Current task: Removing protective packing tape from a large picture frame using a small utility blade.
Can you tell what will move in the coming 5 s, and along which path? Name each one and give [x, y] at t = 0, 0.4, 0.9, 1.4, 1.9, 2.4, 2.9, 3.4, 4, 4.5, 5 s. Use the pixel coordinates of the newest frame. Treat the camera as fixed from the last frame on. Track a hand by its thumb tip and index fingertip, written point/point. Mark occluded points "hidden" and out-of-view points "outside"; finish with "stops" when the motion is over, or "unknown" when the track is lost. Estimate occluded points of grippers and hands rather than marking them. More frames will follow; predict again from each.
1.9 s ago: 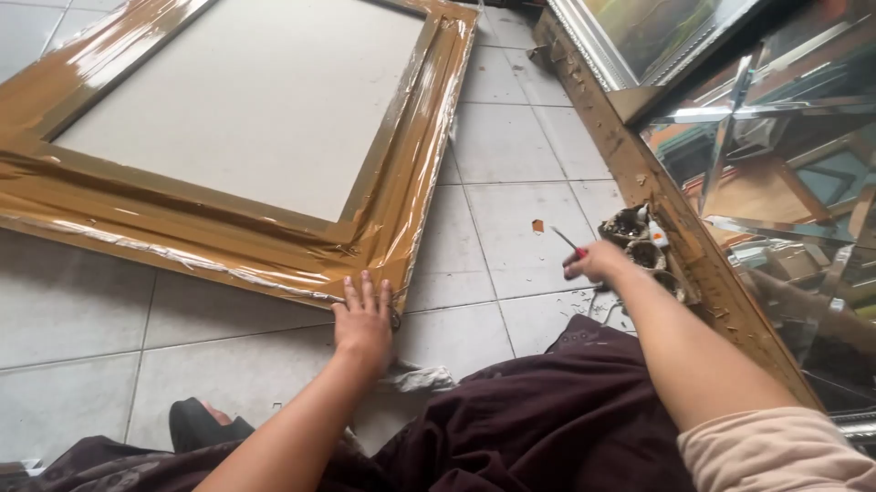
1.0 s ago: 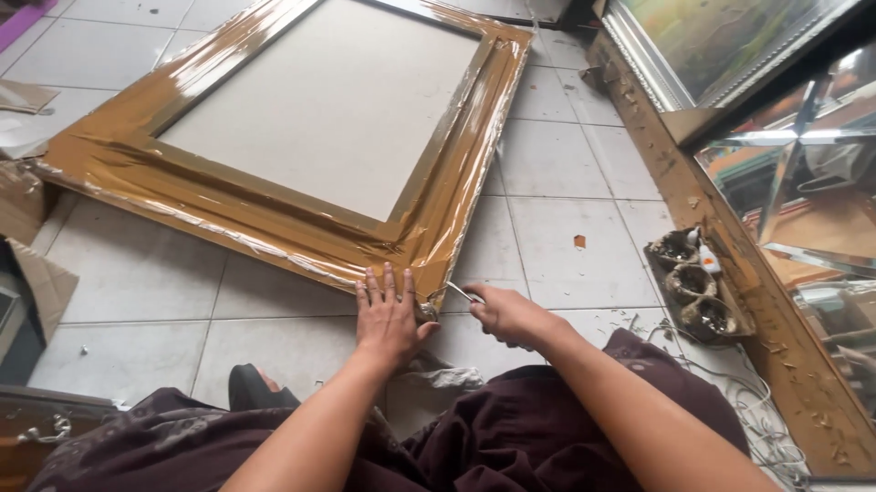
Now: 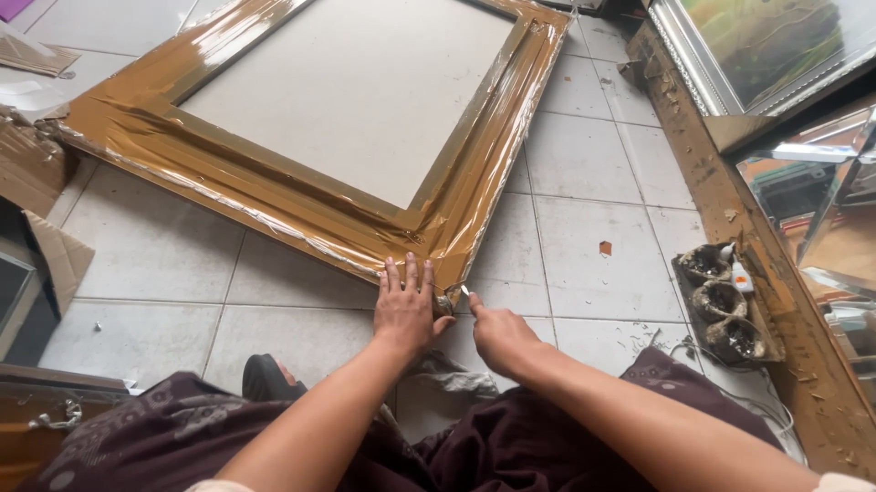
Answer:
red-handled screwdriver tool: [475, 302] [480, 306] [489, 284] [458, 273] [470, 268] [468, 270] [471, 275] [468, 273] [474, 268] [469, 275] [459, 280]
right hand: [485, 326]/[472, 300] [479, 316]/[473, 301] [484, 251]/[488, 293] [457, 291]/[459, 284] [460, 287]/[469, 288] [454, 286]/[462, 285] [456, 293]/[460, 291] [459, 286]/[471, 294] [456, 285]/[468, 290] [456, 295]/[465, 297] [454, 287]/[467, 291]

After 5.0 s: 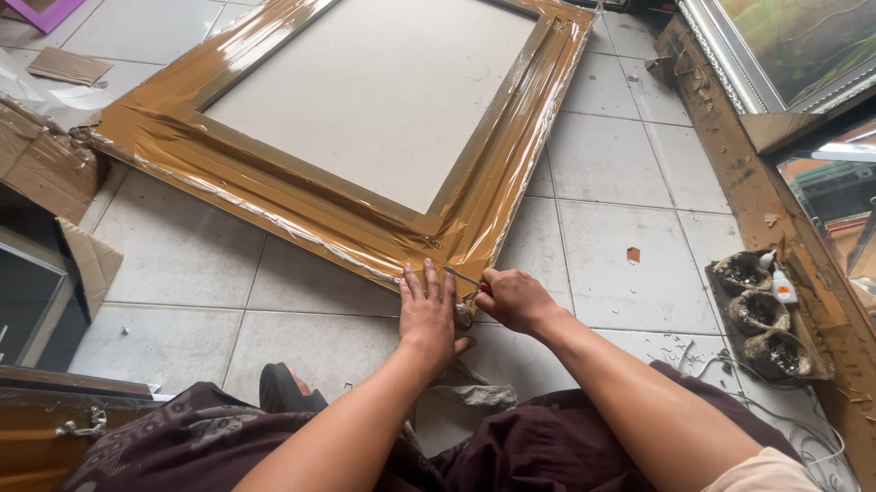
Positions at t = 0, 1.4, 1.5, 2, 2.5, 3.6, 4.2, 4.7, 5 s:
red-handled screwdriver tool: [482, 286] [489, 283] [486, 284] [525, 235] [687, 310] [498, 310] [489, 319] [492, 314] [495, 307]
left hand: [471, 343]/[446, 272] [469, 343]/[447, 269] [468, 343]/[447, 271] [465, 346]/[448, 271] [453, 348]/[436, 268] [457, 343]/[440, 269] [453, 351]/[443, 270] [444, 346]/[441, 268] [446, 341]/[442, 266]
right hand: [477, 292]/[491, 297] [481, 293]/[495, 296] [478, 295]/[491, 297] [505, 253]/[510, 255] [672, 331]/[680, 331] [509, 320]/[493, 308] [495, 341]/[488, 316] [497, 325]/[486, 311] [504, 325]/[490, 302]

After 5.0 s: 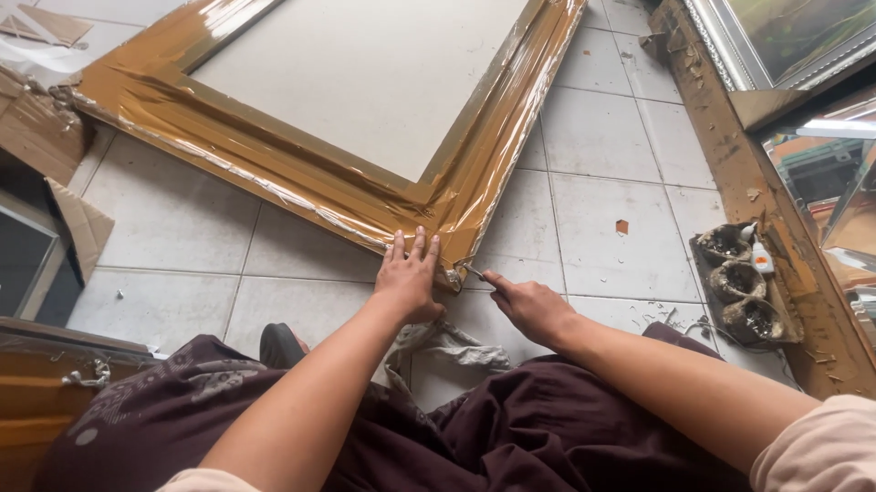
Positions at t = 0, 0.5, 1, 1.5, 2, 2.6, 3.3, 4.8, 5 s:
red-handled screwdriver tool: [487, 279] [482, 288] [518, 258] [459, 265] [461, 261] [469, 251] [472, 249] [454, 262] [464, 252]
right hand: [496, 296]/[483, 275] [485, 287]/[466, 305] [514, 234]/[508, 265] [460, 275]/[462, 267] [460, 271]/[467, 268] [462, 264]/[461, 265] [460, 263]/[462, 262] [449, 271]/[452, 266] [454, 266]/[459, 264]

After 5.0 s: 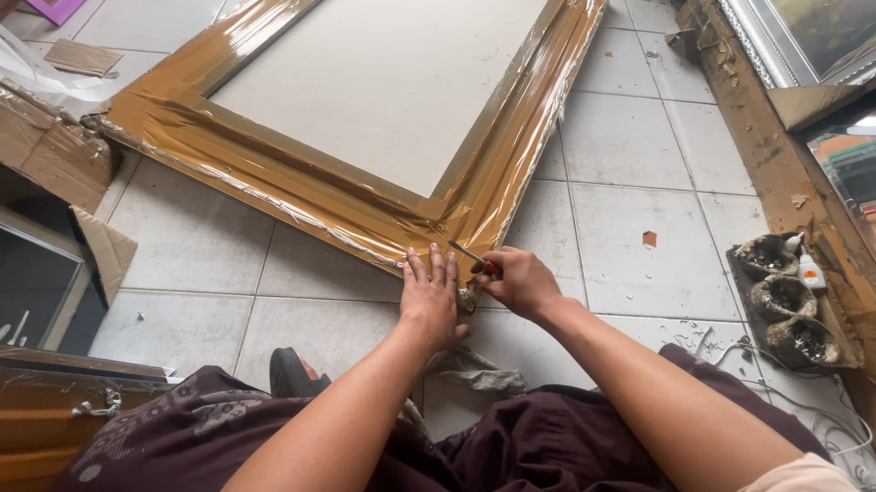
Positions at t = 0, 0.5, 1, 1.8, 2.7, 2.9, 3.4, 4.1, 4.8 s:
large taped picture frame: [386, 78] [386, 78] [386, 78] [386, 78] [366, 77] [371, 75] [373, 79] [376, 68] [416, 67]
red-handled screwdriver tool: [487, 265] [483, 275] [488, 286] [723, 267] [466, 295] [472, 301] [497, 300] [491, 276] [571, 264]
cardboard corner protector: [467, 298] [467, 298] [467, 298] [467, 298] [442, 302] [447, 304] [477, 305] [476, 294] [557, 291]
left hand: [468, 330]/[448, 255] [470, 330]/[451, 255] [470, 330]/[452, 255] [468, 334]/[449, 259] [378, 198]/[365, 178] [413, 192]/[387, 189] [427, 194]/[398, 195] [379, 177]/[353, 170] [444, 200]/[411, 190]
right hand: [477, 280]/[483, 278] [483, 282]/[488, 281] [488, 286]/[489, 285] [685, 283]/[714, 297] [459, 325]/[454, 280] [463, 324]/[456, 279] [491, 318]/[479, 271] [484, 317]/[491, 236] [564, 310]/[555, 237]

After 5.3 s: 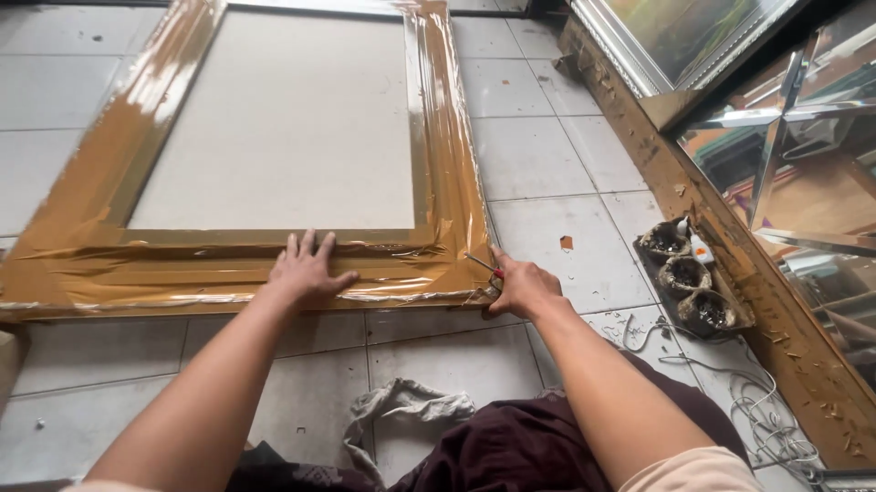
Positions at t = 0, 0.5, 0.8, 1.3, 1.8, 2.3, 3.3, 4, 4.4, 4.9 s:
red-handled screwdriver tool: [497, 272] [523, 259] [520, 272] [545, 279] [528, 287] [518, 286] [603, 219] [514, 284] [546, 288] [541, 284]
cardboard corner protector: [485, 297] [502, 284] [499, 294] [505, 297] [496, 305] [494, 314] [564, 241] [620, 218] stops
left hand: [358, 275]/[331, 238] [391, 269]/[380, 259] [395, 317]/[380, 311] [337, 278]/[333, 309] [331, 273]/[344, 300] [338, 276]/[344, 302] [411, 351]/[397, 295] [406, 357]/[394, 294] [405, 352]/[394, 299] [411, 360]/[394, 293]
right hand: [487, 314]/[493, 249] [518, 272]/[516, 266] [512, 283]/[520, 271] [531, 284]/[531, 289] [530, 306]/[522, 304] [499, 301]/[514, 305] [582, 217]/[588, 228] [502, 292]/[507, 292] [549, 288]/[547, 295] [537, 281]/[541, 291]

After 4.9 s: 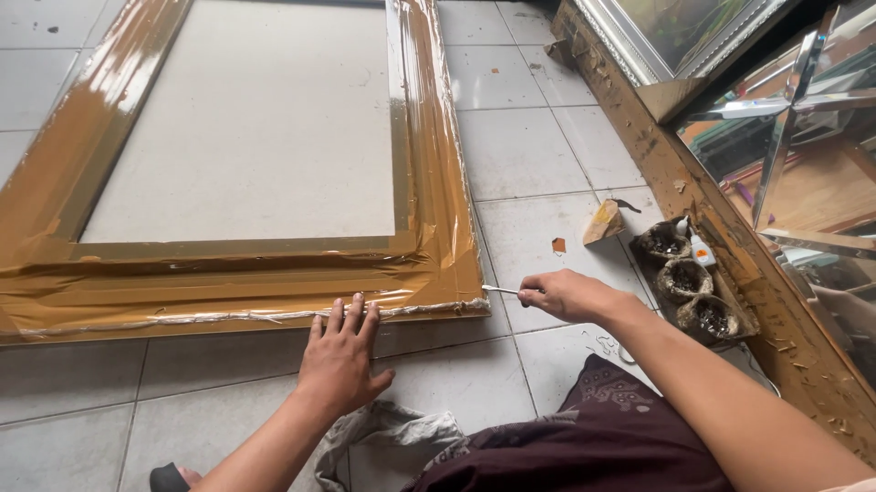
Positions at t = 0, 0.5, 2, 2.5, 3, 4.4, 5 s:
red-handled screwdriver tool: [526, 294] [508, 289] [534, 301] [523, 303] [523, 304] [510, 281] [488, 286]
left hand: [390, 375]/[371, 304] [391, 372]/[374, 310] [434, 317]/[419, 275] [427, 317]/[411, 277] [412, 314]/[380, 238] [408, 327]/[401, 302] [420, 365]/[395, 309]
right hand: [521, 292]/[526, 300] [506, 289]/[508, 289] [540, 299]/[535, 302] [527, 302]/[522, 301] [525, 304]/[520, 303] [494, 293]/[495, 287] [492, 300]/[486, 293]

